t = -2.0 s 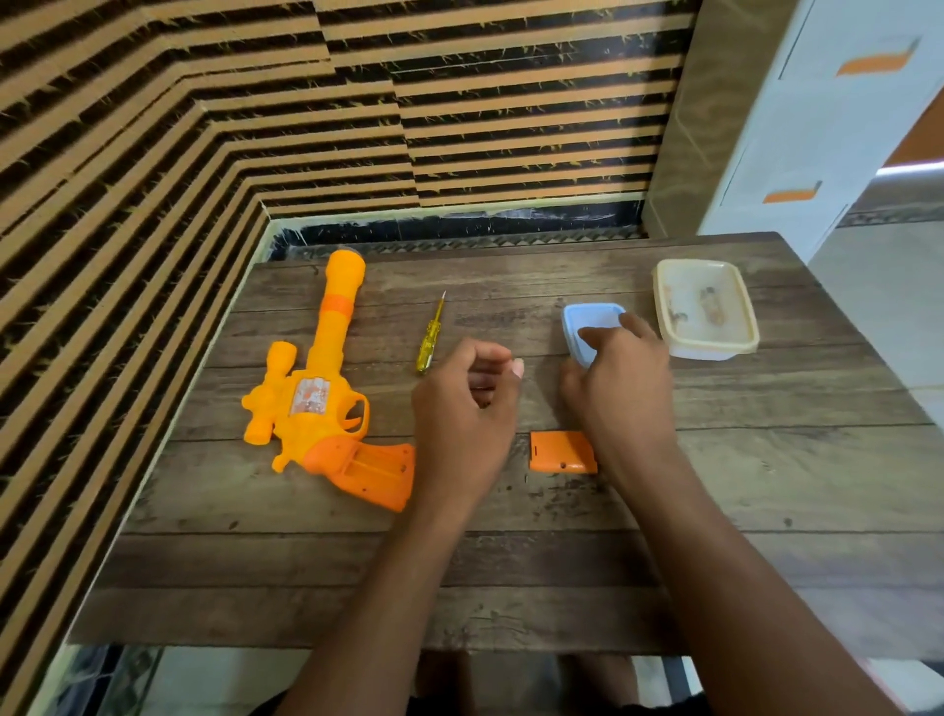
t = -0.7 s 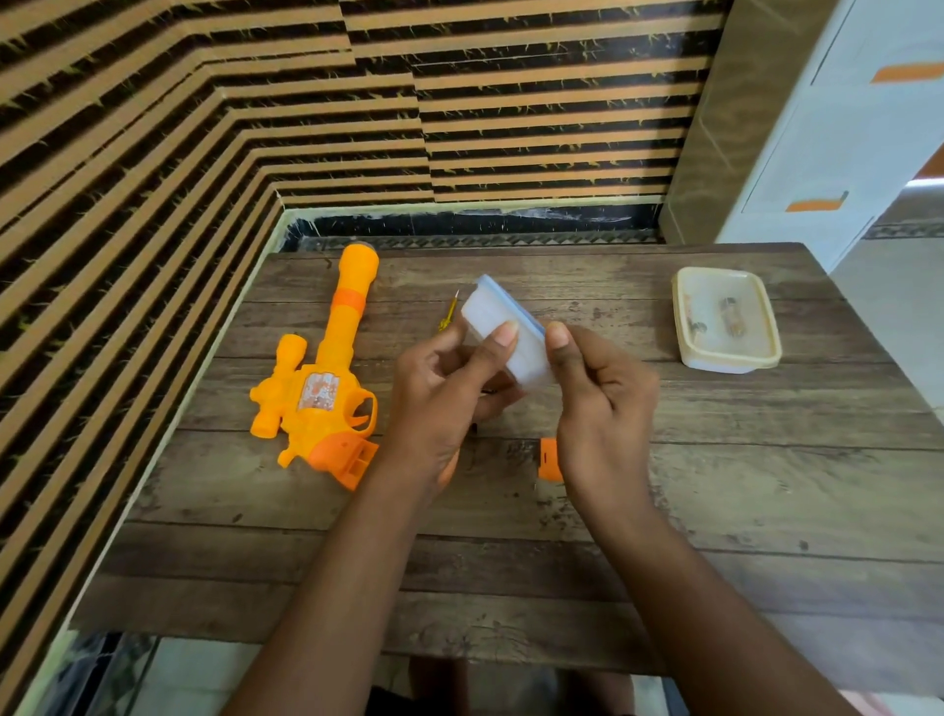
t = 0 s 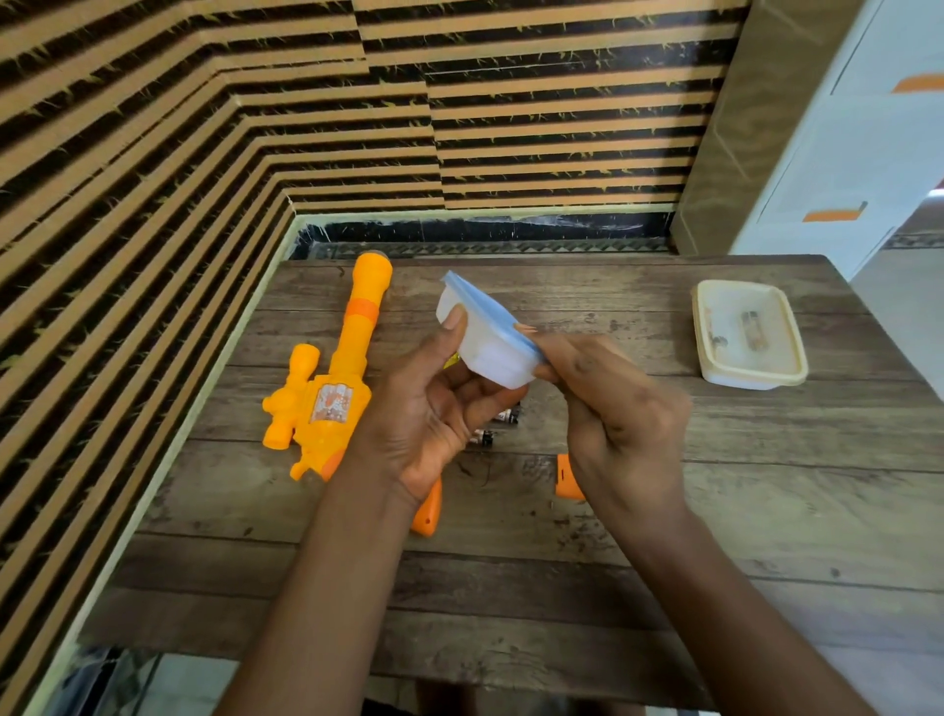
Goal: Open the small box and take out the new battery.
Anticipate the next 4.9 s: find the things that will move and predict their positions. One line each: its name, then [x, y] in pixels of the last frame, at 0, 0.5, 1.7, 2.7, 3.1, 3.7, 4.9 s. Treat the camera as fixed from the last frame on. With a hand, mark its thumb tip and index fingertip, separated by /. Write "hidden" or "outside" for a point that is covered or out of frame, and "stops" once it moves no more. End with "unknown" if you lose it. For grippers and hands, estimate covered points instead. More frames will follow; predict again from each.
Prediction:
small white plastic box: [485, 341] [477, 358] [598, 390] [649, 389] [593, 380] [593, 380] [606, 389]
small blue lid: [493, 313] [485, 321] [590, 328] [629, 312] [529, 337] [499, 340] [513, 339]
bunch of old AA batteries: [494, 425] [494, 425] [494, 425] [494, 425] [494, 425] [494, 425] [529, 416]
left hand: [462, 323]/[494, 321] [473, 335]/[498, 322] [540, 375]/[577, 370] [582, 364]/[575, 415] [497, 393]/[496, 352] [479, 442]/[500, 385] [541, 423]/[498, 384]
right hand: [571, 369]/[542, 338] [565, 374]/[534, 340] [633, 333]/[633, 321] [684, 333]/[669, 315] [570, 349]/[559, 341] [547, 398]/[529, 367] [595, 356]/[596, 336]

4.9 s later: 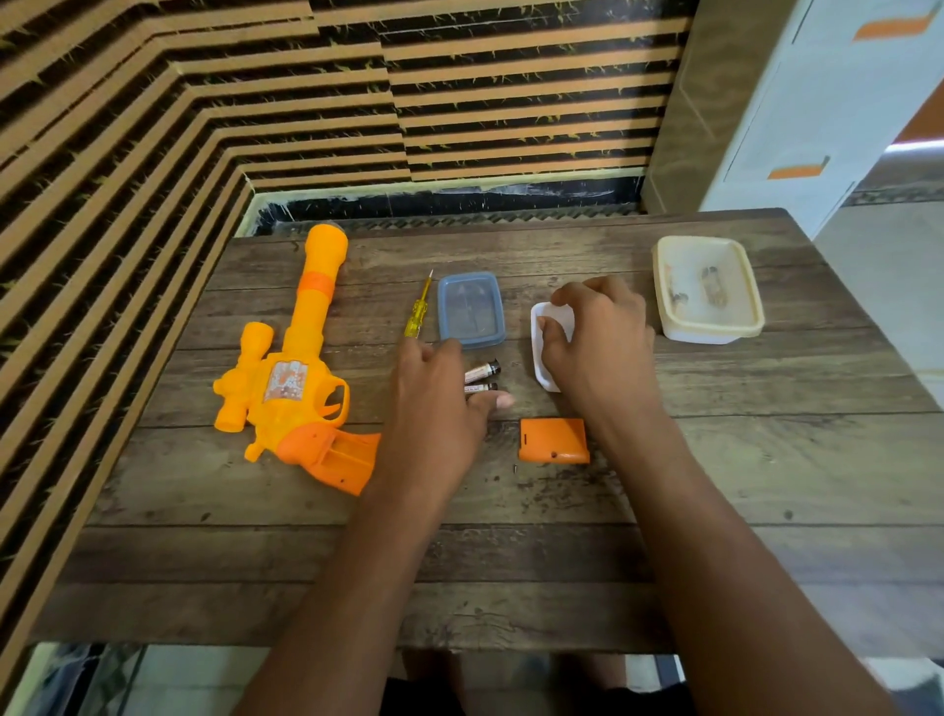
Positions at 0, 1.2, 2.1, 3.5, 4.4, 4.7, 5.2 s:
small white plastic box: [549, 343] [571, 350] [572, 352] [587, 347] [592, 345] [585, 348] [582, 346]
small blue lid: [470, 309] [470, 309] [470, 309] [470, 309] [476, 333] [483, 325] [554, 340]
bunch of old AA batteries: [481, 379] [512, 361] [503, 332] [557, 361] stops
left hand: [503, 390]/[459, 353] [480, 387]/[485, 352] [490, 345]/[484, 332] [540, 356]/[527, 355] [510, 363]/[467, 365] [510, 353]/[482, 348] [583, 356]/[532, 329]
right hand: [555, 319]/[557, 299] [583, 318]/[584, 302] [583, 314]/[590, 299] [599, 317]/[586, 352] [597, 347]/[589, 350] [592, 343]/[587, 347] [582, 311]/[587, 354]

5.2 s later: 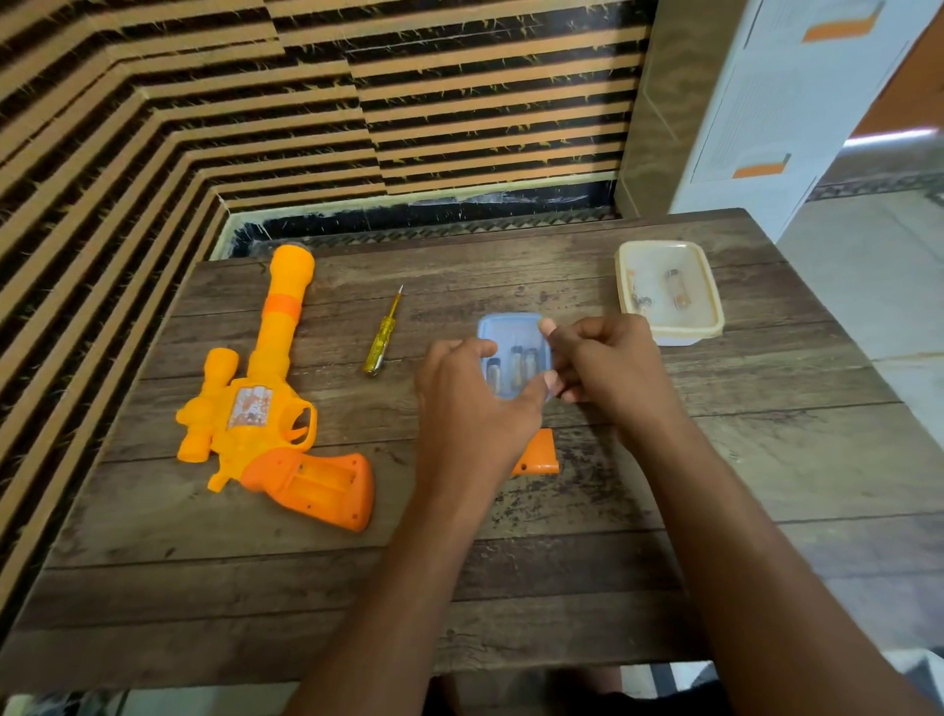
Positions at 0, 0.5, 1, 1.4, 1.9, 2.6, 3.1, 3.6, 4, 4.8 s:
small white plastic box: [515, 365] [492, 368] [491, 371] [492, 369] [528, 298] [526, 280] stops
small blue lid: [513, 353] [489, 359] [497, 365] [493, 360] [523, 283] [524, 273] stops
bunch of old AA batteries: [515, 369] [497, 368] [501, 387] [498, 382] [522, 297] [529, 293] stops
larger white plastic box: [670, 298] [670, 298] [670, 298] [670, 298] [670, 298] [663, 289] [457, 276] [434, 297] [420, 306] [400, 319]
translucent beige lid: [670, 288] [670, 288] [670, 288] [670, 288] [670, 288] [666, 277] [474, 257] [445, 268] [434, 278] [429, 261]
bunch of new AA batteries: [676, 289] [676, 289] [676, 289] [676, 289] [676, 289] [673, 285] hidden hidden hidden [403, 315]
left hand: [546, 366]/[496, 341] [456, 328]/[472, 378] [452, 297]/[483, 345] [450, 310]/[446, 325] [519, 353]/[503, 310] [504, 340]/[483, 299] [456, 296]/[489, 284] [438, 289]/[454, 282] [419, 284]/[443, 295] [377, 284]/[424, 292]
right hand: [545, 321]/[551, 363] [517, 339]/[522, 357] [535, 287]/[528, 362] [505, 366]/[502, 339] [557, 324]/[537, 293] [624, 324]/[645, 290] [508, 309]/[507, 269] [492, 313]/[473, 298] [466, 339]/[468, 296] [534, 313]/[501, 277]

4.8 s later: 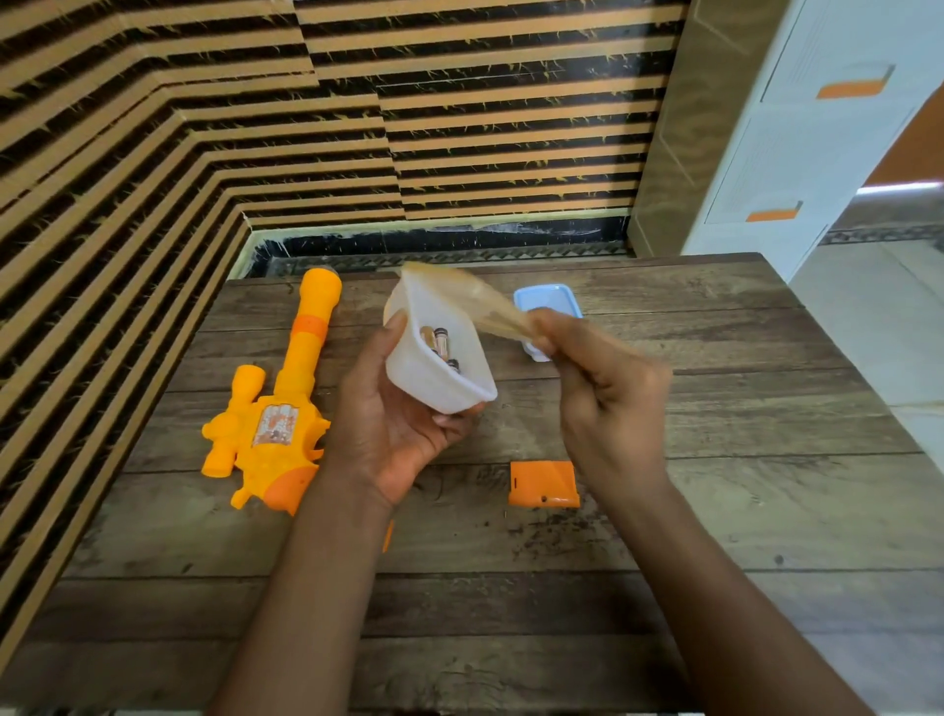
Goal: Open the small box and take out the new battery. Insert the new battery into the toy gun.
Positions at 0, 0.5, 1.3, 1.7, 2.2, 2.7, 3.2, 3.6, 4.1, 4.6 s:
larger white plastic box: [437, 350] [469, 363] [468, 354] [490, 356] [602, 352] [574, 340] [618, 413] [643, 414] [634, 413] [667, 415]
translucent beige lid: [472, 298] [568, 275] [656, 315] [637, 318] stops
bunch of new AA batteries: [440, 347] [488, 380] [496, 366] [513, 369] [596, 379] [661, 388] [741, 368] [742, 353] [693, 354] [547, 398]
left hand: [416, 316]/[456, 323] [437, 346]/[497, 346] [429, 343]/[489, 339] [466, 340]/[523, 347] [633, 349]/[590, 316] [576, 324]/[587, 329] [613, 376]/[617, 388] [612, 391]/[616, 439] [611, 399]/[602, 442] [442, 384]/[454, 379]
right hand: [565, 349]/[535, 314] [636, 305]/[624, 308] [698, 376]/[667, 333] [664, 378]/[637, 332] [620, 333]/[580, 336] [653, 352]/[644, 332] [726, 347]/[717, 326] [742, 322]/[729, 329] [699, 298]/[689, 333] [544, 338]/[527, 381]

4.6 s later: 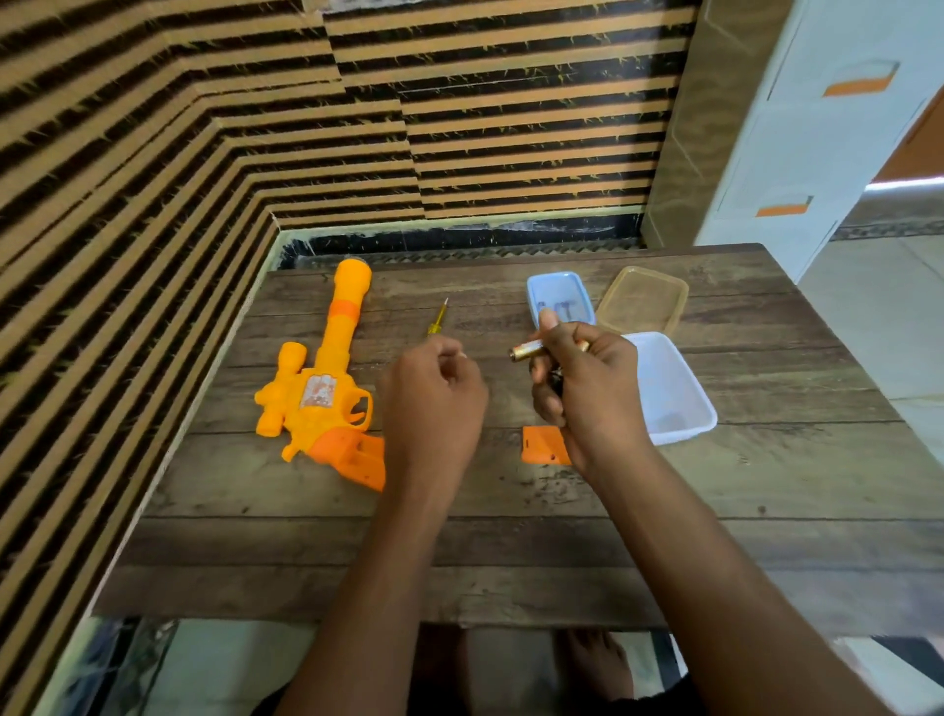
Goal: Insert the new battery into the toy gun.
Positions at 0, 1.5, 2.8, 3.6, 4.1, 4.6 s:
bunch of new AA batteries: [549, 362] [430, 421] hidden [533, 388] [508, 390] [482, 393]
new AA battery: hidden hidden [518, 371] [511, 362] [470, 350] [465, 386]
orange toy gun: [323, 394] [318, 370] [336, 381] [343, 376] stops
left hand: [458, 354]/[469, 351] [356, 377]/[331, 376] [350, 370]/[357, 366] [364, 367]/[365, 367] [368, 367]/[367, 367] [376, 372]/[379, 372]
right hand: [547, 313]/[533, 351] [383, 401]/[391, 408] [482, 327]/[458, 348] [517, 326]/[483, 342] [465, 359]/[472, 361] [428, 399]/[453, 390]

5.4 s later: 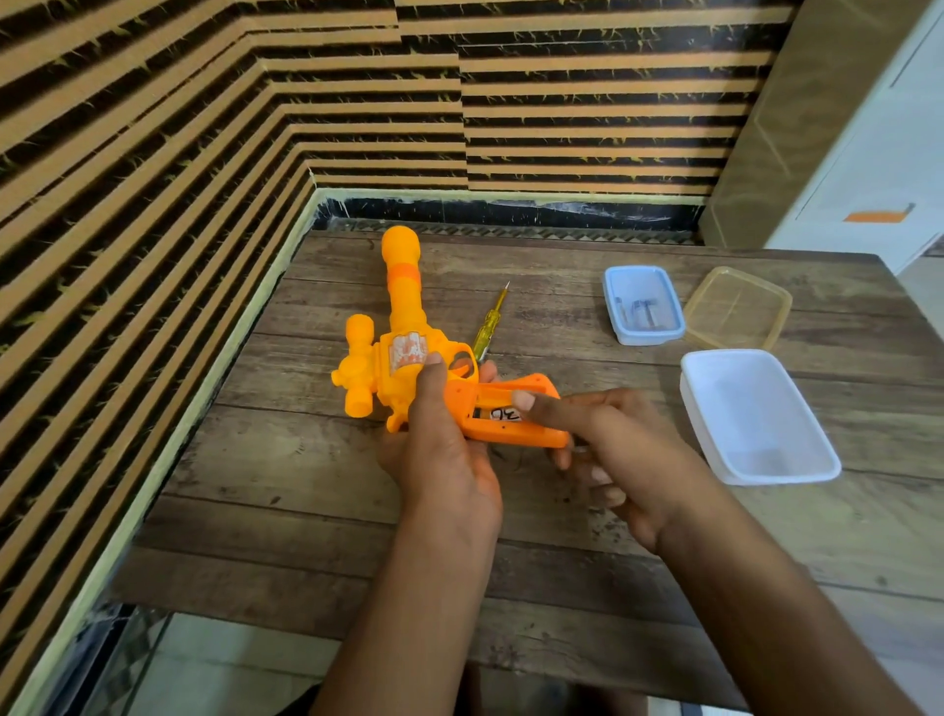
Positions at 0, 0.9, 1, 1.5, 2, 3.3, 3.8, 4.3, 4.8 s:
new AA battery: [503, 415] [516, 434] [508, 437] [512, 440] [509, 433] [505, 436] [514, 436] stops
new AA battery: hidden [609, 404] [610, 390] [580, 386] [547, 382] hidden hidden hidden [518, 423]
orange toy gun: [411, 356] [420, 366] [411, 367] [417, 369] [419, 362] [429, 361] [437, 362] [432, 360] [429, 365]
left hand: [444, 352]/[439, 352] [469, 375]/[443, 362] [470, 378]/[439, 364] [470, 378]/[444, 367] [476, 363]/[459, 363] [463, 370]/[475, 367] [472, 372]/[483, 370] [463, 371]/[471, 366] [463, 371]/[457, 362]
right hand: [513, 398]/[557, 444] [602, 425]/[578, 379] [593, 412]/[581, 370] [580, 384]/[580, 376] [566, 385]/[543, 375] [504, 410]/[493, 393] [501, 406]/[503, 402] [500, 419]/[511, 416] [621, 390]/[607, 383]

